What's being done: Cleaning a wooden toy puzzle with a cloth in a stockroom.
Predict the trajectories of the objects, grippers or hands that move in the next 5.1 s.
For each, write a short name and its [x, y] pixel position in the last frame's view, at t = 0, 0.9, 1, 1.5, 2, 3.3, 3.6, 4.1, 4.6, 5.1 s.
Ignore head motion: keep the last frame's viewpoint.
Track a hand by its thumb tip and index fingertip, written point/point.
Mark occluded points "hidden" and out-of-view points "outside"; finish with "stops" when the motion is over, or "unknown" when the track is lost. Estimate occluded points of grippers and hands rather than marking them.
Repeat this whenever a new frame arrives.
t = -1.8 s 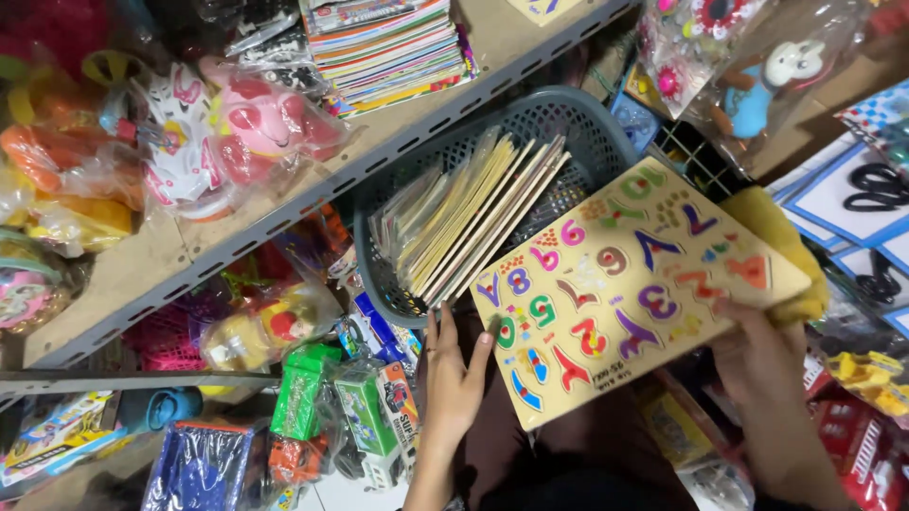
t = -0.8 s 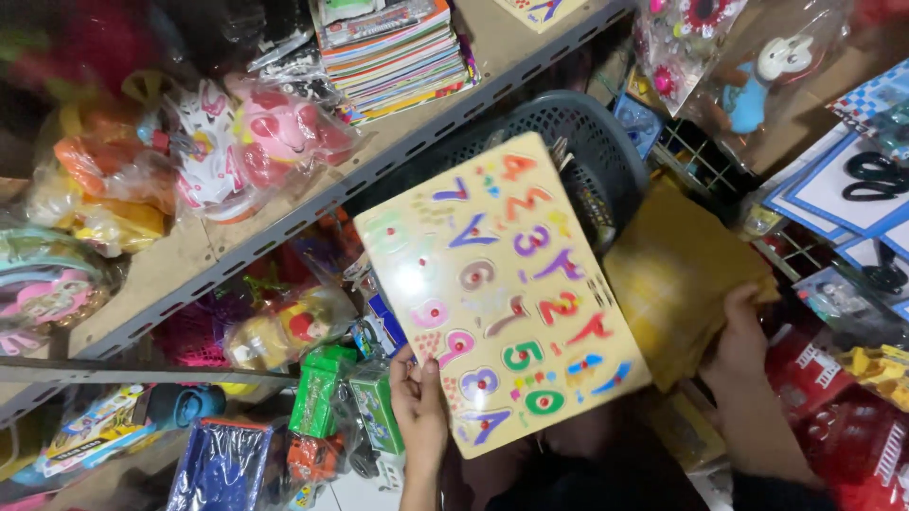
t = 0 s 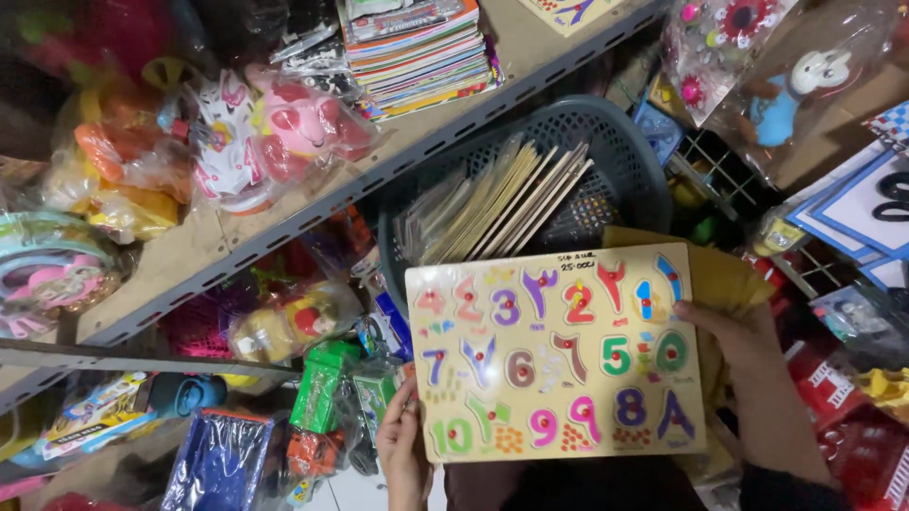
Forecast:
wooden number puzzle board: [554, 353] [534, 370] [528, 365] [536, 371] [525, 366] [534, 368] [531, 368] [529, 365] [537, 367] [532, 374]
folded yellow cloth: [710, 291] [610, 309] [588, 347] [620, 292] [610, 344] [623, 356] [605, 357] [601, 327] [633, 334] [597, 292]
left hand: [410, 411]/[413, 378] [442, 388]/[409, 356] [442, 385]/[410, 355] [445, 392]/[411, 362] [441, 390]/[404, 361] [443, 390]/[407, 362] [441, 391]/[404, 364] [442, 387]/[407, 358] stops
right hand: [681, 305]/[692, 266] [590, 348]/[588, 328] [572, 362]/[568, 362] [591, 333]/[591, 309] [584, 363]/[597, 359] [596, 388]/[614, 374] [584, 380]/[594, 370] [578, 352]/[584, 342] [606, 362]/[625, 318] [566, 317]/[579, 301]

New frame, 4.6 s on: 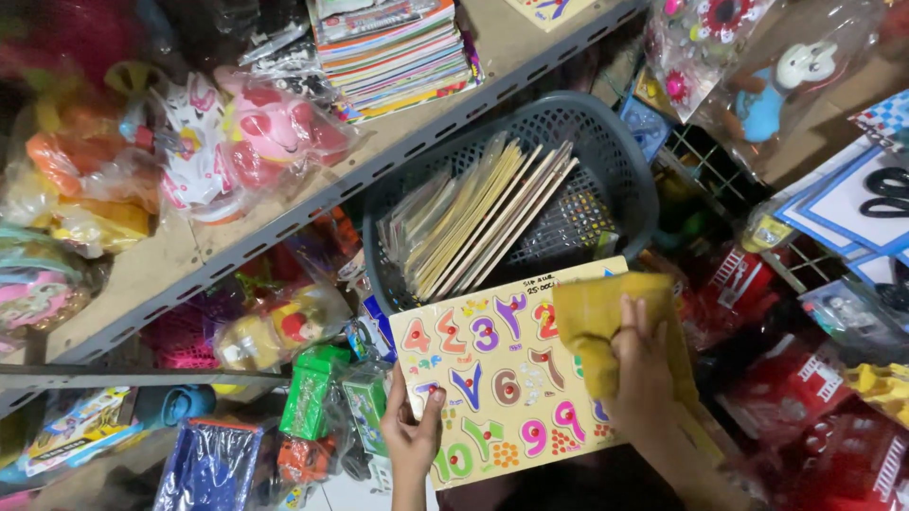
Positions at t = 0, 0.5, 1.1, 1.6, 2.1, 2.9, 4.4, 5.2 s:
folded yellow cloth: [622, 338] [585, 295] [577, 358] [559, 302] [565, 359] [518, 311] [484, 324] [466, 344]
left hand: [438, 392]/[405, 360] [434, 396]/[401, 365] [435, 397]/[403, 366] [439, 392]/[409, 362] [438, 395]/[406, 364] [438, 394]/[405, 363] [444, 393]/[409, 361] [432, 393]/[435, 374]
right hand: [596, 367]/[613, 321] [555, 322]/[567, 306] [566, 387]/[560, 376] [542, 348]/[535, 307] [565, 378]/[554, 374] [516, 343]/[504, 329] [483, 368]/[469, 337] [456, 381]/[443, 349]

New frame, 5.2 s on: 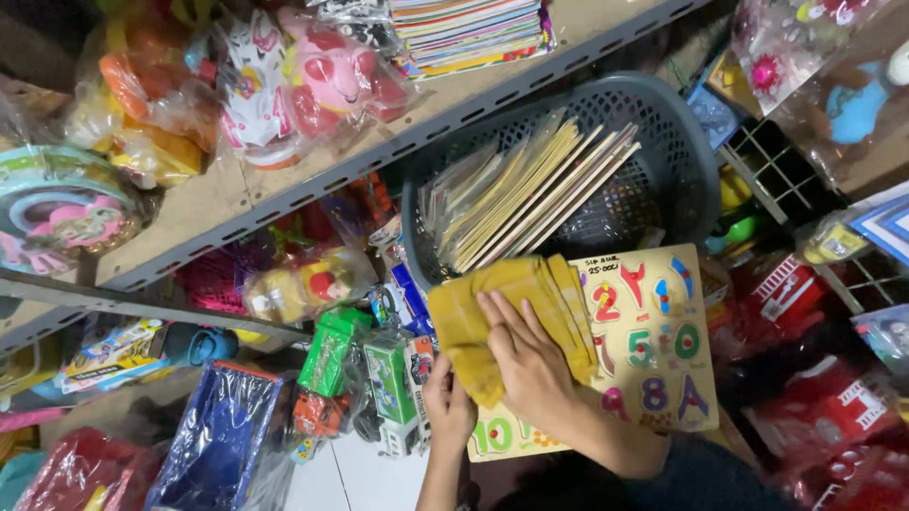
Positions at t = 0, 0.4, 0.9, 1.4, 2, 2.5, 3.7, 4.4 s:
wooden number puzzle board: [579, 352] [579, 351] [583, 356] [577, 358] [567, 356] [558, 358] stops
folded yellow cloth: [511, 322] [498, 316] [499, 344] [530, 363] [622, 358] [678, 337] [643, 300] [649, 319]
left hand: [463, 367]/[469, 348] [461, 371]/[467, 351] [471, 376]/[473, 360] [457, 364]/[449, 335] [449, 359]/[438, 332] [441, 364]/[430, 336] [482, 379]/[427, 336] [481, 379]/[428, 341]
right hand: [497, 358]/[488, 323] [470, 366]/[474, 332] [481, 390]/[479, 346] [534, 408]/[504, 363] [600, 396]/[607, 339] [641, 364]/[672, 305] [611, 336]/[609, 275] [607, 357]/[609, 303]

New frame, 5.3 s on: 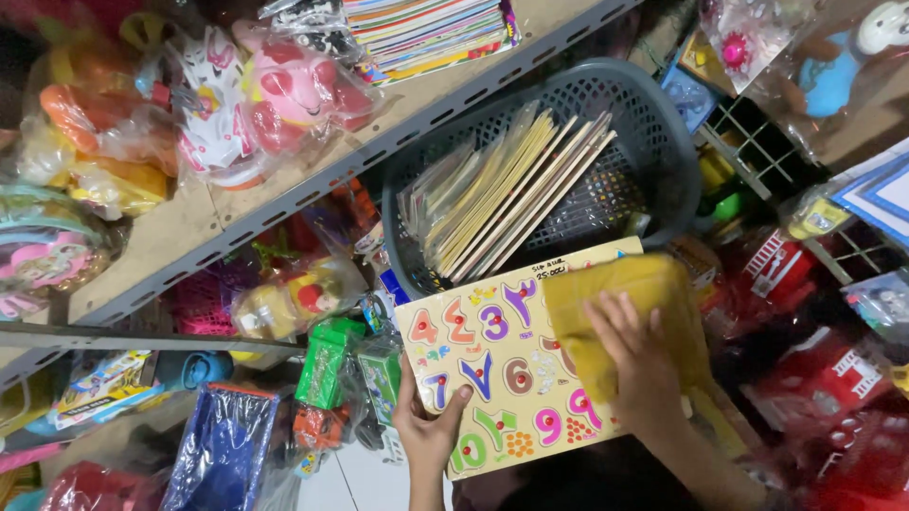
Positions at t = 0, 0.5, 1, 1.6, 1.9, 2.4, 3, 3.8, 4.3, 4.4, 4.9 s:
wooden number puzzle board: [544, 358] [542, 360] [542, 358] [546, 355] [543, 356] [548, 358] [539, 356] [532, 359] stops
folded yellow cloth: [626, 326] [588, 305] [547, 321] [522, 332] [582, 362] [680, 332] [650, 394] [648, 399] [649, 371] [636, 384] [664, 408]
right hand: [602, 359]/[586, 302] [563, 346]/[539, 285] [545, 360]/[505, 308] [512, 372]/[467, 332] [563, 413]/[535, 365] [641, 367]/[639, 309] [624, 422]/[620, 377] [623, 428]/[617, 381] [613, 406]/[619, 350] [606, 418]/[609, 363] [644, 438]/[643, 387]

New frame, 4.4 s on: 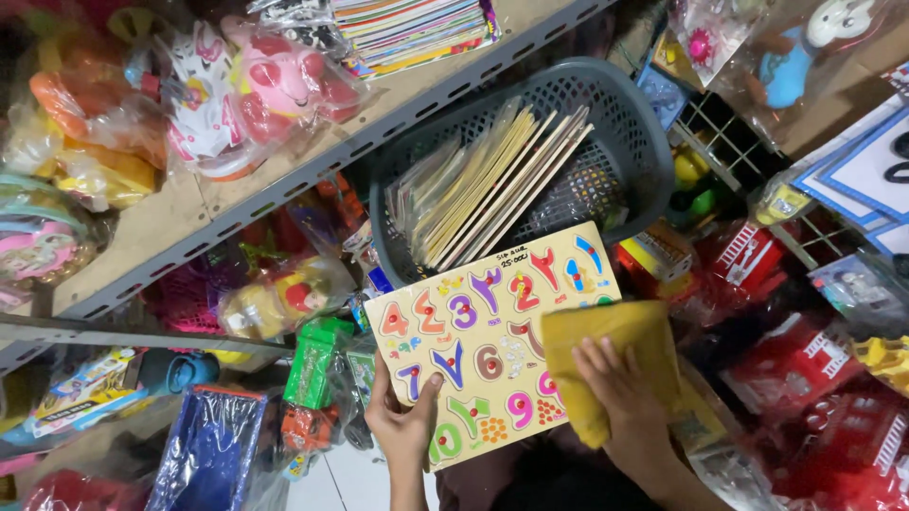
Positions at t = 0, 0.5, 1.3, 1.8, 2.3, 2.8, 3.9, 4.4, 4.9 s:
folded yellow cloth: [612, 368] [640, 390] [634, 380] [615, 360] [601, 329] [580, 333] [621, 361] [638, 365] [654, 391]
right hand: [586, 402]/[585, 348] [623, 421]/[620, 371] [616, 404]/[615, 356] [591, 383]/[587, 334] [577, 360]/[564, 309] [562, 375]/[543, 319] [591, 396]/[584, 343] [615, 403]/[608, 353] [631, 425]/[621, 379]

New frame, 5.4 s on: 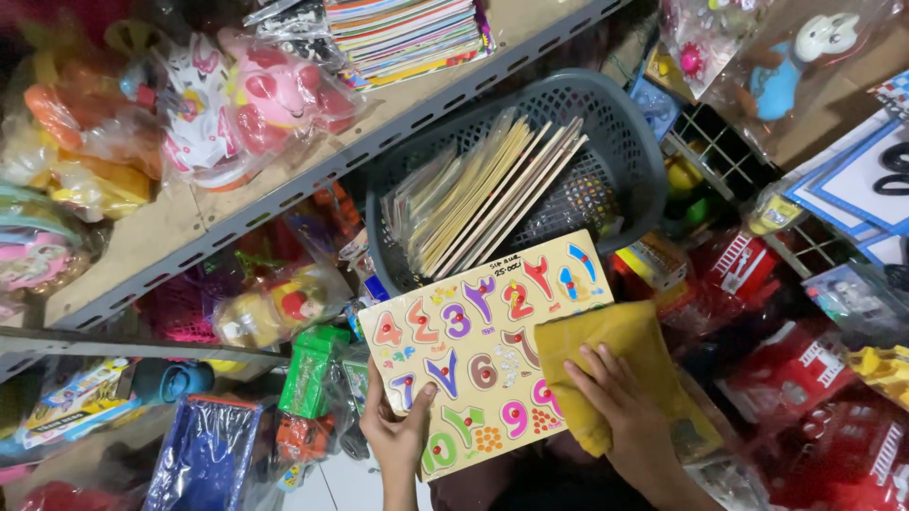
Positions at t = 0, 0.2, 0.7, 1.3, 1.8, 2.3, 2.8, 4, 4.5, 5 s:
wooden number puzzle board: [501, 353] [507, 351] [505, 344] [515, 349] [523, 347] [522, 347] [525, 341] [530, 344] [523, 347] [516, 347]
folded yellow cloth: [608, 372] [591, 339] [578, 358] [562, 380] [557, 369] [517, 365] [494, 354] [506, 404] [539, 394] [645, 379]
left hand: [429, 386]/[378, 355] [436, 385]/[384, 350] [433, 380]/[379, 349] [441, 378]/[391, 343] [447, 375]/[399, 338] [440, 377]/[397, 346] [408, 368]/[397, 341] [406, 365]/[401, 346] [402, 366]/[395, 342] [426, 367]/[392, 343]
right hand: [579, 401]/[573, 352] [565, 372]/[548, 322] [543, 392]/[533, 341] [533, 419]/[512, 368] [543, 412]/[509, 363] [507, 409]/[466, 368] [488, 394]/[446, 355] [502, 455]/[459, 423] [514, 449]/[488, 402] [601, 402]/[593, 356]

